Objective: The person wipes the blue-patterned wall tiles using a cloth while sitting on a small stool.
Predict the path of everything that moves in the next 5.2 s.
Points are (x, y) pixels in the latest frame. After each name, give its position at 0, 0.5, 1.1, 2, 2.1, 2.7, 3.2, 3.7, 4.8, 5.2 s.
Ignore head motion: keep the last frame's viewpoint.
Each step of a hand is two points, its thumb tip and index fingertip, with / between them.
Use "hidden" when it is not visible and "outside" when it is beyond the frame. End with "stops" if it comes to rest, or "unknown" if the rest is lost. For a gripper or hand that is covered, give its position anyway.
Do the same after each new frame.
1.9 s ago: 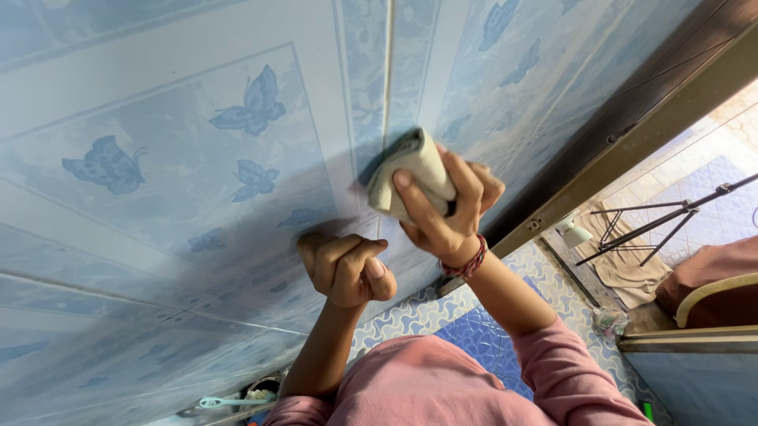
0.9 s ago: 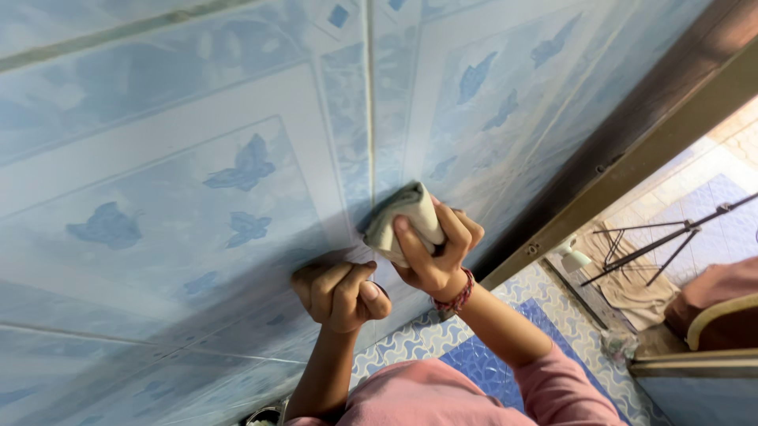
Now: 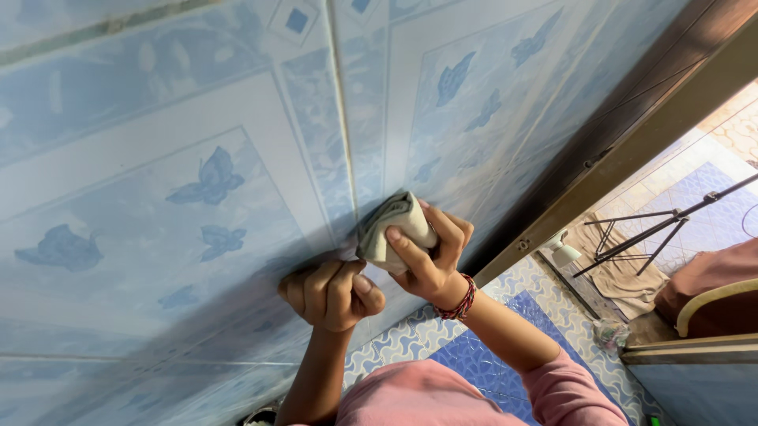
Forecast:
folded grey-green cloth: (396, 231) (463, 121) (392, 236) (380, 83) (174, 204) (439, 84) (255, 132) (192, 260) (245, 208) (147, 119)
left hand: (358, 275)/(357, 261) (357, 282)/(357, 269) (351, 285)/(352, 270) (287, 335)/(306, 313) (282, 342)/(299, 321) (195, 381)/(198, 355) (236, 349)/(173, 349) (213, 361)/(150, 372) (195, 370)/(157, 366) (200, 367)/(172, 357)
right hand: (377, 240)/(393, 222) (425, 146)/(476, 119) (386, 241)/(398, 223) (369, 116)/(380, 54) (237, 214)/(207, 199) (355, 129)/(356, 99) (244, 163)/(234, 110) (167, 275)/(151, 273) (219, 233)/(222, 209) (99, 129)/(73, 87)

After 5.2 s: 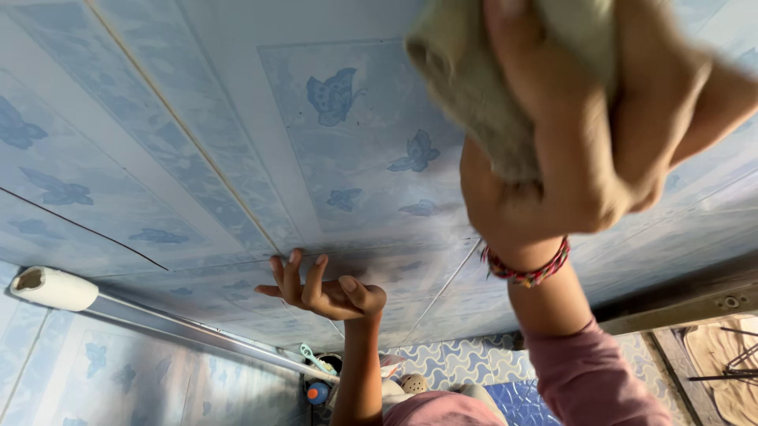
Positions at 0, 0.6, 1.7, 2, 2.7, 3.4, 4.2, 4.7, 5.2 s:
folded grey-green cloth: (509, 71) (380, 158) (543, 146) (418, 254) (412, 209) (449, 285) (437, 312) (463, 286) (529, 294)
left hand: (341, 279)/(325, 261) (346, 281)/(329, 264) (310, 304)/(291, 288) (331, 316)/(313, 298) (343, 336)/(326, 312) (359, 332)/(347, 307) (345, 330)/(348, 304) (338, 318)/(343, 294) (319, 327)/(321, 300)
right hand: (459, 68)/(495, 35) (347, 176)/(371, 132) (463, 159)/(502, 142) (419, 248)/(420, 229) (381, 217)/(401, 203) (424, 285)/(442, 290) (421, 309)/(428, 325) (448, 279)/(467, 295) (515, 297)/(552, 288)

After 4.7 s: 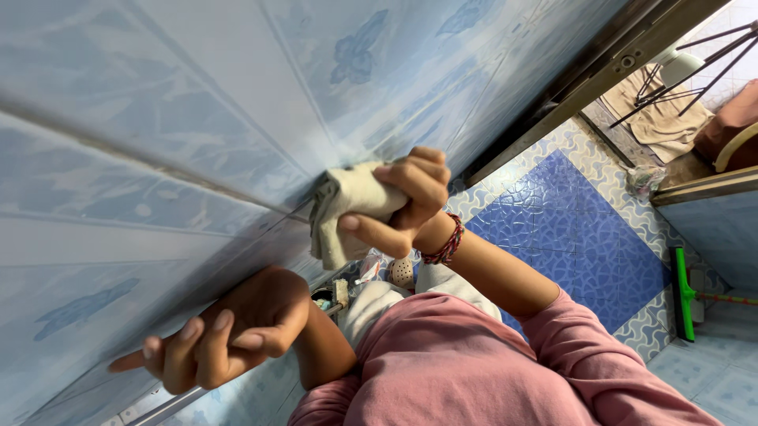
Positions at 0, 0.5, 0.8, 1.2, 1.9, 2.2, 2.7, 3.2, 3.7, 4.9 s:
folded grey-green cloth: (353, 211) (446, 149) (449, 157) (427, 150) (491, 128) (490, 106) (446, 141) (460, 143) (437, 139) (414, 108)
left hand: (238, 339)/(227, 311) (227, 360)/(212, 329) (257, 349)/(247, 321) (387, 210)/(389, 193) (381, 206)/(382, 194) (374, 209)/(376, 198) (357, 242)/(355, 228) (370, 229)/(370, 220) (355, 244)/(348, 224) (381, 192)/(368, 171)
right hand: (337, 208)/(357, 225) (435, 159)/(463, 129) (439, 155)/(467, 136) (402, 162)/(454, 153) (492, 119)/(505, 116) (488, 98)/(504, 99) (408, 156)/(457, 127) (451, 156)/(468, 143) (412, 161)/(453, 145) (402, 130)/(427, 95)

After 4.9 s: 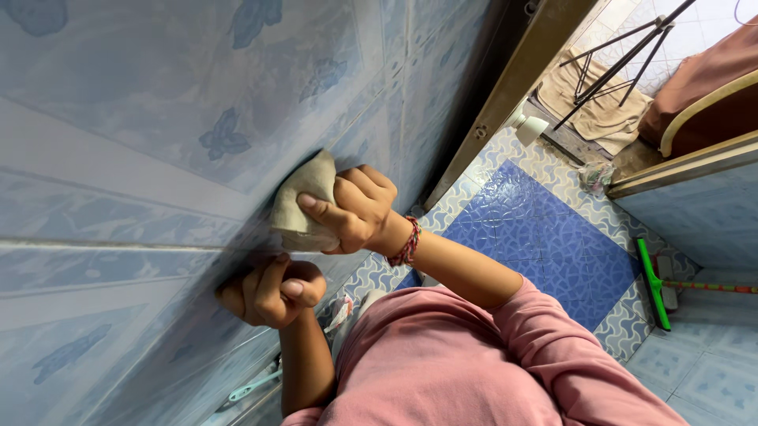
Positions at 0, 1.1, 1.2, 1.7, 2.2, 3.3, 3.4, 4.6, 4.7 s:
folded grey-green cloth: (304, 204) (391, 146) (391, 147) (376, 196) (381, 148) (347, 200) (331, 221) (391, 164) (399, 146)
left hand: (288, 285)/(280, 262) (291, 298)/(288, 275) (291, 298)/(288, 277) (290, 297)/(286, 275) (297, 292)/(295, 271) (324, 326)/(322, 268) (324, 328)/(323, 269) (326, 320)/(323, 267) (325, 322)/(323, 267)
right hand: (302, 220)/(307, 195) (375, 155)/(409, 137) (377, 156)/(408, 138) (365, 198)/(388, 188) (373, 168)/(394, 153) (343, 207)/(356, 190) (325, 231)/(332, 215) (375, 172)/(403, 154) (372, 159)/(408, 134)

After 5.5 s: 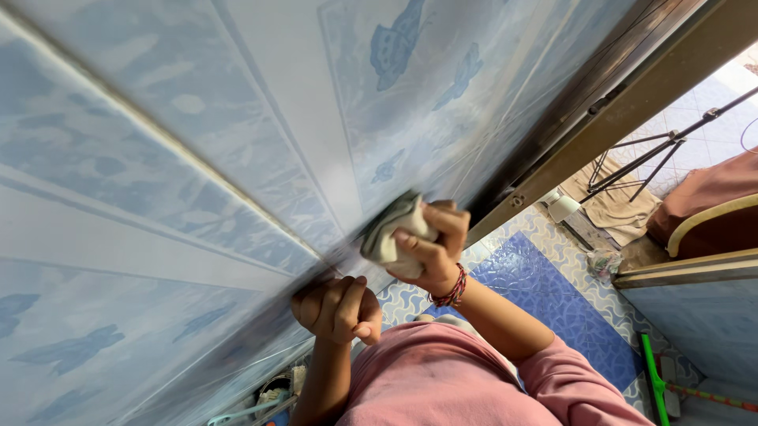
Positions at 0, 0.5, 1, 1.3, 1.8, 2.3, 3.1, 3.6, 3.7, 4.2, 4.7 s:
folded grey-green cloth: (396, 233) (503, 100) (452, 190) (434, 217) (420, 217) (416, 218) (408, 238) (376, 266) (381, 266) (406, 258) (399, 253)
left hand: (356, 331)/(361, 280) (353, 331)/(354, 286) (353, 312)/(353, 277) (355, 308)/(358, 273) (362, 307)/(366, 282) (355, 303)/(360, 291) (359, 293)/(361, 287) (369, 307)/(370, 295) (373, 309)/(374, 295) (373, 299)/(374, 288) (379, 303)/(375, 290)
right hand: (375, 243)/(404, 232) (475, 117)/(530, 102) (448, 197)/(468, 201) (432, 224)/(446, 216) (416, 224)/(433, 212) (420, 222)/(433, 214) (406, 240)/(415, 236) (358, 266)/(384, 267) (367, 267)/(389, 268) (408, 256)/(415, 255) (396, 254)/(410, 253)

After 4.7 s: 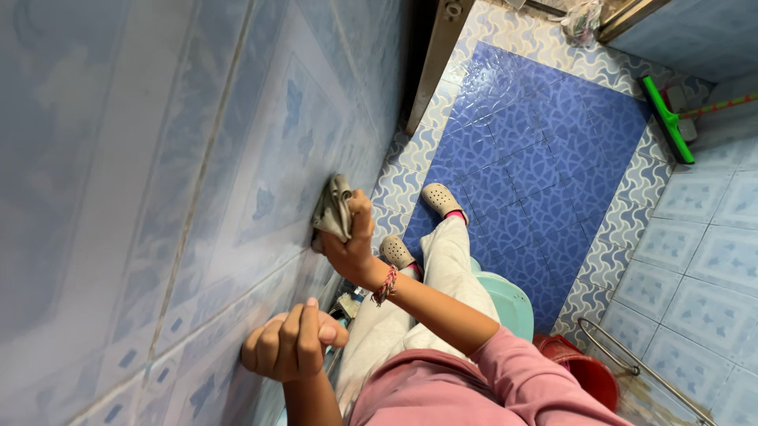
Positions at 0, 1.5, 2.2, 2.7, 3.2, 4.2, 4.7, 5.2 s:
folded grey-green cloth: (333, 211) (386, 112) (358, 171) (377, 144) (354, 197) (361, 198) (361, 167) (318, 183)
left hand: (317, 325)/(309, 305) (314, 325)/(301, 305) (305, 324)/(299, 307) (313, 310)/(308, 296) (312, 317)/(303, 302) (305, 296)/(297, 286) (303, 294)/(299, 281) (306, 334)/(308, 318)
right hand: (331, 213)/(344, 204) (381, 111)/(392, 106) (357, 167)/(365, 163) (383, 131)/(386, 131) (354, 188)/(361, 182) (368, 186)/(368, 186) (368, 147)/(364, 153) (310, 180)/(331, 162)

